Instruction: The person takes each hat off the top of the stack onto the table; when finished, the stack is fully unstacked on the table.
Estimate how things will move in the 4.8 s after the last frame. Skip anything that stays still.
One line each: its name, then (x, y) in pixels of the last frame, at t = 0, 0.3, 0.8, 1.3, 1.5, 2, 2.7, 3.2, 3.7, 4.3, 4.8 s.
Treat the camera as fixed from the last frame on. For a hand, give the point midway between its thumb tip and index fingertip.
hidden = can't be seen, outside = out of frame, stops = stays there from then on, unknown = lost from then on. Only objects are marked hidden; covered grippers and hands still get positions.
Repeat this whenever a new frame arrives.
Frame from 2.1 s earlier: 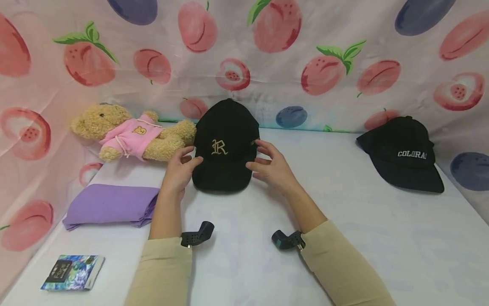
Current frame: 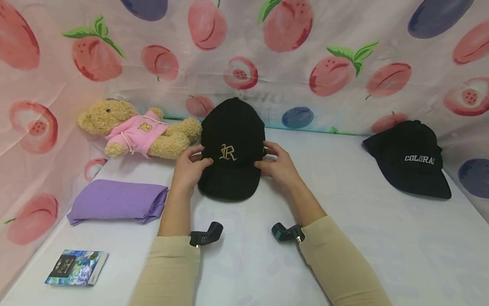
black cap with gold R: (231, 157) (233, 154) (234, 151) (234, 150) (235, 149) (237, 149) (244, 148) (248, 148) (254, 150) (264, 152) (269, 151)
left hand: (210, 153) (208, 151) (209, 149) (211, 152) (211, 151) (213, 150) (220, 150) (224, 152) (230, 154) (240, 154) (245, 153)
right hand: (260, 152) (261, 150) (264, 146) (264, 146) (265, 145) (267, 144) (274, 143) (278, 142) (284, 144) (294, 146) (299, 145)

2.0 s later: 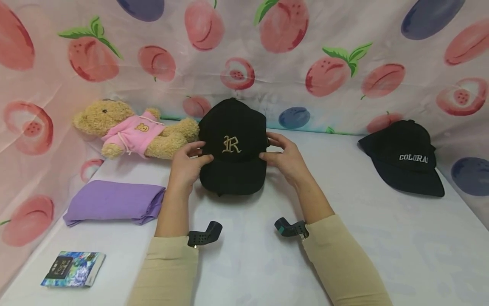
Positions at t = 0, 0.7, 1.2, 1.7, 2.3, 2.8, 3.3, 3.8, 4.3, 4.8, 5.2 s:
black cap with gold R: (234, 149) (241, 148) (245, 148) (251, 150) (262, 152) (266, 151) (272, 149) (273, 148) (278, 145) (283, 145) (286, 145)
left hand: (210, 150) (218, 150) (221, 152) (228, 154) (237, 154) (242, 153) (247, 152) (249, 150) (253, 147) (258, 147) (261, 148)
right hand: (264, 143) (271, 143) (275, 142) (281, 144) (291, 146) (296, 144) (302, 144) (304, 142) (309, 140) (313, 139) (317, 140)

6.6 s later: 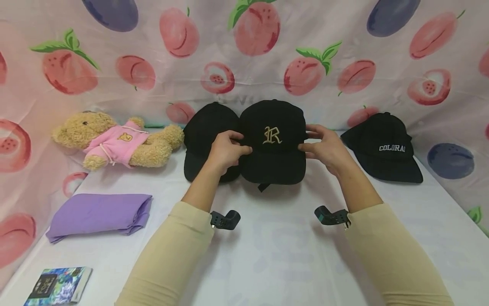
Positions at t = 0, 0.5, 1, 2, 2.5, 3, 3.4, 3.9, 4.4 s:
black cap with gold R: (273, 140) (275, 141) (277, 142) (284, 141) (287, 140) (292, 141) (296, 142) (301, 143) (303, 144)
left hand: (249, 143) (251, 144) (254, 144) (261, 144) (263, 144) (269, 144) (273, 144) (278, 146) (279, 148)
right hand: (302, 136) (303, 136) (306, 135) (313, 134) (315, 134) (320, 134) (325, 135) (329, 136) (330, 137)

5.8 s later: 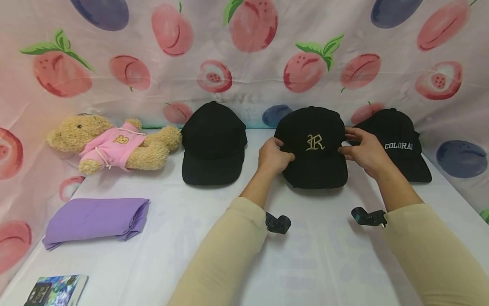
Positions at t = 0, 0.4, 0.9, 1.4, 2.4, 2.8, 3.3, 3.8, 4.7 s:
black cap with gold R: (312, 146) (316, 146) (320, 147) (324, 148) (330, 150) (332, 150) (333, 148) (330, 144) (328, 140)
left hand: (288, 150) (292, 151) (296, 152) (300, 153) (305, 151) (307, 152) (310, 149) (311, 148) (314, 148)
right hand: (341, 138) (345, 136) (349, 138) (353, 139) (359, 141) (361, 141) (362, 140) (358, 138) (355, 135)

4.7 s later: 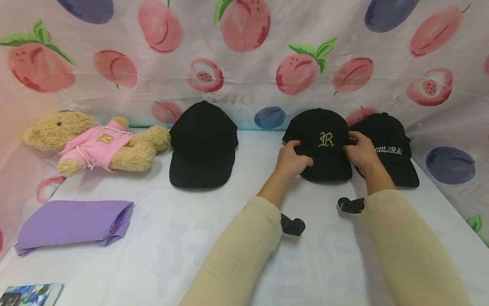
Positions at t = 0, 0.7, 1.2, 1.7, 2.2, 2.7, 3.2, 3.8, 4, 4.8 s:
left hand: (306, 151) (309, 151) (311, 149) (311, 149) (304, 147) (301, 145) (297, 143) (292, 144) (291, 144) unknown
right hand: (347, 139) (351, 138) (353, 136) (354, 134) (350, 126) (347, 126) (340, 127) (335, 128) (332, 129) (319, 131)

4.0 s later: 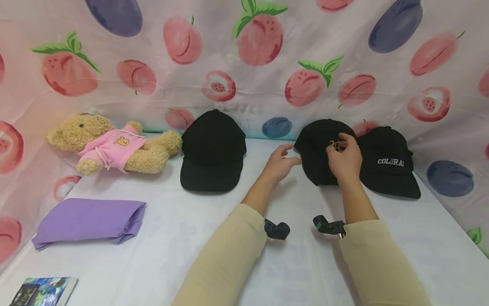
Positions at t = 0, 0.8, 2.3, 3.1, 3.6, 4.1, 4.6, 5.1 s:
right hand: (337, 139) (325, 140) (309, 141) (306, 139) unknown

